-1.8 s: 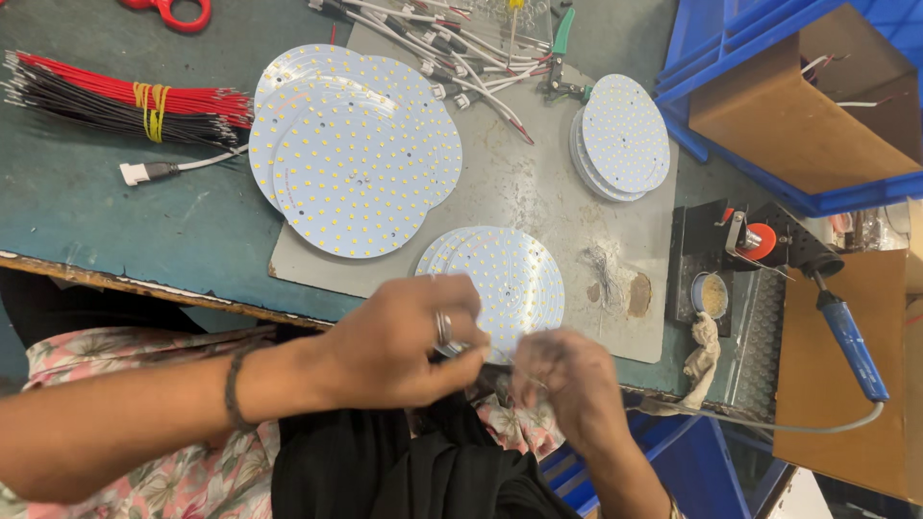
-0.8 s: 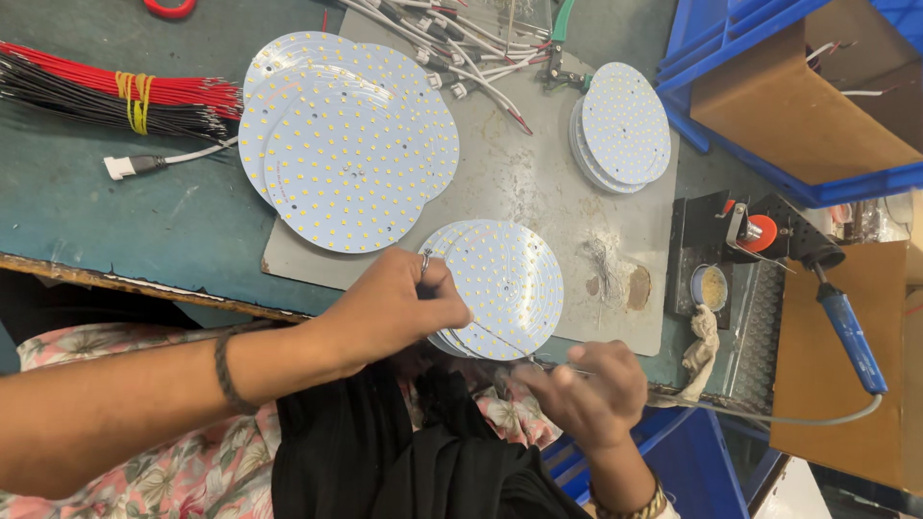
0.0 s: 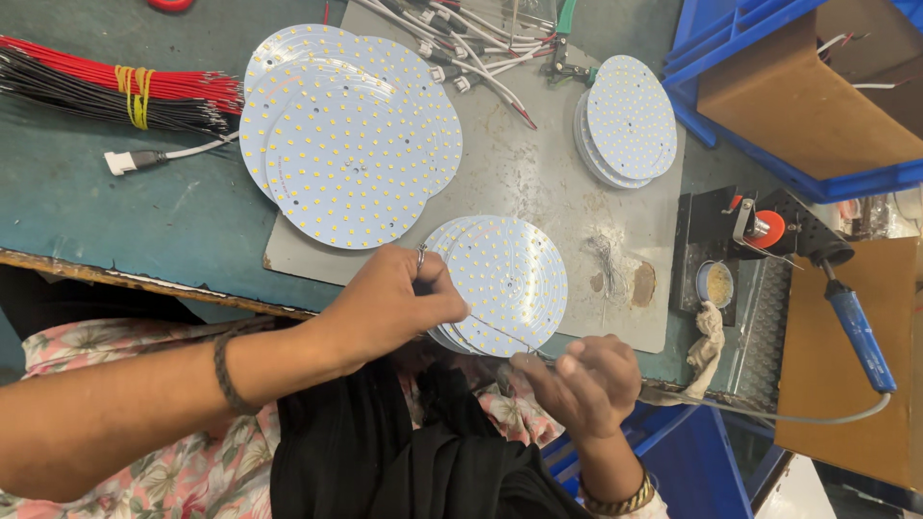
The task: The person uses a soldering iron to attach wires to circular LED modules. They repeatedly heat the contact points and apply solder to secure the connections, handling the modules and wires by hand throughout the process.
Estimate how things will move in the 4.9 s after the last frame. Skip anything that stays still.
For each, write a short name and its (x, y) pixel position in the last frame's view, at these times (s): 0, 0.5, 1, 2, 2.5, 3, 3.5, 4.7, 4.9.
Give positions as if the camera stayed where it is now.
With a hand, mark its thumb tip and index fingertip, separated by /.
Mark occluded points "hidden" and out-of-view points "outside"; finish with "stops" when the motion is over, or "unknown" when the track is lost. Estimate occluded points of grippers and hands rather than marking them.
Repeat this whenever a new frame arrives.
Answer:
blue soldering iron: (857, 330) (857, 330) (857, 330) (857, 330) (857, 330) (862, 330) (845, 391) (674, 403) (673, 403)
thin solder wire: (505, 334) (510, 357) (505, 341) (508, 363) (499, 309) (489, 324) (482, 324) stops
left hand: (460, 310)/(445, 323) (475, 361)/(469, 350) (472, 324)/(455, 335) (471, 343)/(460, 354) (458, 312)/(452, 298) (451, 330)/(445, 322) (451, 333)/(441, 328) (447, 336)/(433, 335) (449, 337)/(434, 336)
right hand: (513, 356)/(564, 356) (553, 338)/(541, 353) (523, 357)/(548, 344) (543, 373)/(554, 361) (760, 361)/(745, 358) (883, 353)/(861, 358) (871, 459)/(854, 453) (708, 400)/(689, 409) (706, 400)/(688, 410)

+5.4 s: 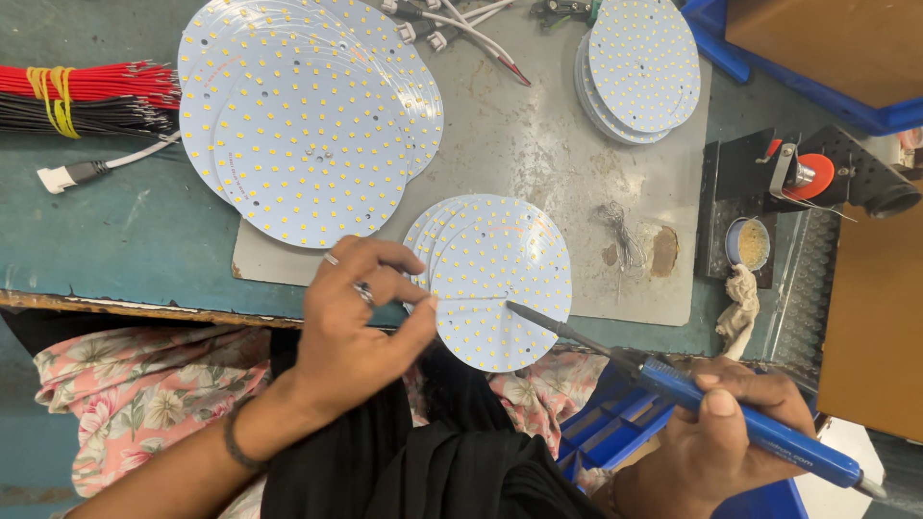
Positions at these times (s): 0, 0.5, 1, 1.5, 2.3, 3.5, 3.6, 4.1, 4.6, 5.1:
blue soldering iron: (692, 395) (707, 388) (754, 386) (721, 363) (692, 356) (689, 326) (689, 324) (683, 324) (678, 337) (682, 348)
thin solder wire: (467, 298) (491, 459) (393, 334) (281, 190) (469, 276) (469, 278) (468, 278) (464, 280) (455, 270) (454, 290)
round white LED board: (500, 285) (500, 285) (334, 145) (223, 87) stops
left hand: (426, 303)/(414, 302) (458, 417)/(450, 408) (277, 267)/(279, 267) (237, 192)/(235, 190) (438, 283)/(428, 280) (441, 285)/(426, 284) (441, 286)/(425, 285) (440, 285)/(424, 287) (427, 280)/(411, 280) (422, 298)/(409, 300)
right hand: (729, 390)/(718, 396) (763, 394)/(764, 394) (807, 400)/(785, 411) (782, 386)/(756, 391) (738, 354)/(718, 365) (743, 317)/(719, 328) (745, 315)/(722, 327) (737, 312)/(718, 326) (728, 324)/(718, 336) (742, 338)/(728, 354)

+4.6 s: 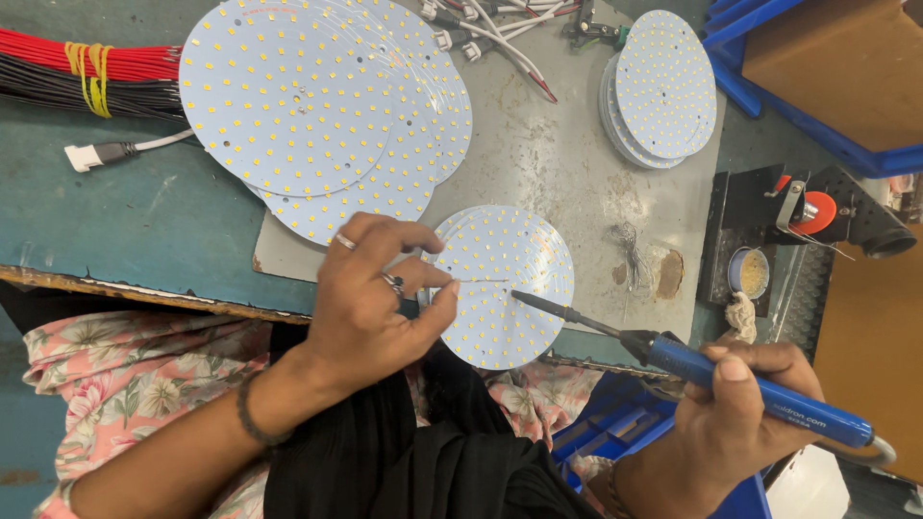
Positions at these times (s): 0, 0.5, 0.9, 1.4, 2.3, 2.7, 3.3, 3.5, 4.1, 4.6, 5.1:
blue soldering iron: (692, 366) (696, 377) (679, 373) (676, 375) (735, 388) (743, 385) (701, 396) (699, 397) (692, 386) (684, 389) (692, 398)
thin solder wire: (479, 281) (475, 300) (471, 300) (470, 299) (467, 409) (373, 346) (523, 295) (516, 294) (512, 289) (512, 283) (519, 304)
round white LED board: (503, 288) (503, 288) (503, 288) (503, 288) (503, 288) (413, 189) (325, 120) stops
left hand: (450, 288)/(435, 287) (442, 305)/(430, 306) (444, 304)/(431, 305) (445, 302)/(432, 304) (429, 369)/(433, 362) (318, 300)/(321, 285) (489, 298)/(484, 290) (485, 297)/(481, 290) (485, 294)/(477, 287) (484, 291)/(478, 284) (493, 310)/(488, 303)
right hand: (741, 357)/(727, 368) (754, 372)/(736, 386) (728, 368)/(714, 375) (719, 373)/(709, 380) (808, 407)/(796, 421) (793, 390)/(792, 402) (755, 405)/(733, 406) (737, 395)/(725, 397) (728, 379)/(721, 382) (718, 383)/(716, 389) (740, 399)/(727, 404)

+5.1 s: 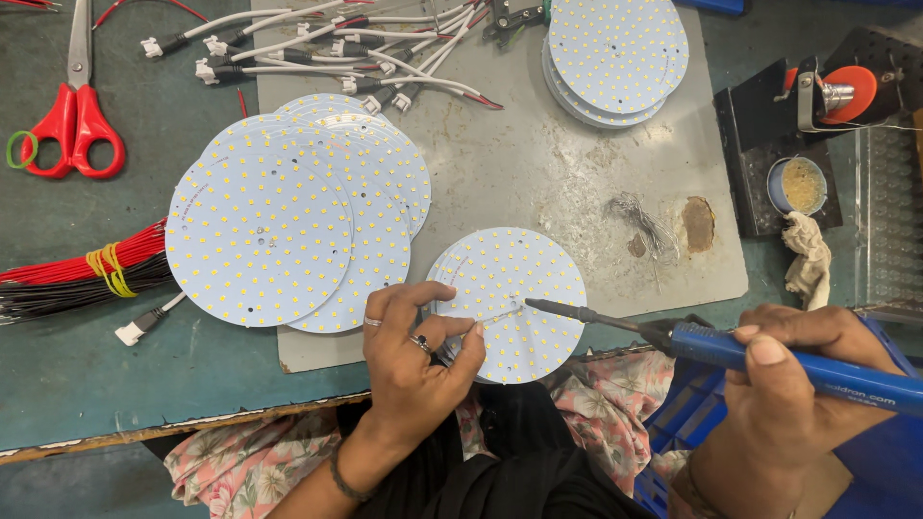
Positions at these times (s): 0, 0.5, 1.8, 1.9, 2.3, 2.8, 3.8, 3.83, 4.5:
blue soldering iron: (715, 349) (704, 348) (753, 348) (743, 339) (740, 338) (745, 345) (716, 350) (716, 350) (699, 340)
thin solder wire: (498, 316) (497, 314) (369, 442) (325, 406) (400, 437) (388, 434) (478, 318) (479, 318) (470, 317)
round white LED board: (513, 306) (513, 306) (393, 300) (316, 257) (431, 338) (422, 334) (197, 239) stops
left hand: (475, 331)/(465, 327) (476, 327)/(466, 324) (335, 426)/(332, 420) (296, 407)/(293, 398) (361, 423)/(360, 420) (341, 422)/(336, 415) (456, 330)/(446, 326) stops
right hand: (766, 335)/(761, 342) (740, 332)/(743, 341) (813, 343)/(813, 348) (807, 336)/(806, 340) (803, 325)/(795, 339) (836, 341)/(797, 366) (770, 340)/(758, 348) (769, 342)/(756, 351) (743, 333)/(743, 341)

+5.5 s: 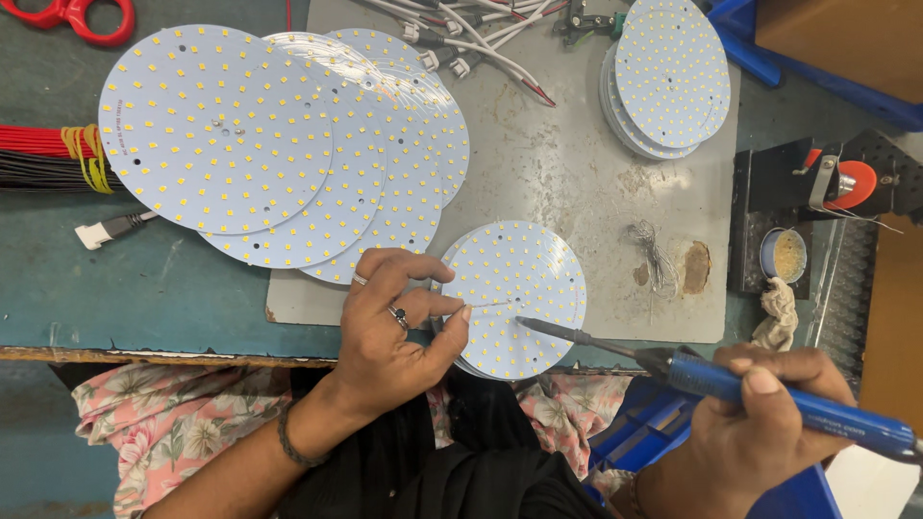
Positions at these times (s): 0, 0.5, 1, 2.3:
blue soldering iron: (712, 381) (706, 346) (723, 344) (723, 377)
left hand: (464, 312)/(454, 309) (466, 319)/(456, 314) (471, 318)/(462, 312) (482, 319)/(472, 308)
right hand: (768, 374)/(758, 387) (755, 341)/(742, 352) (782, 336)/(766, 358) (785, 365)/(792, 379)

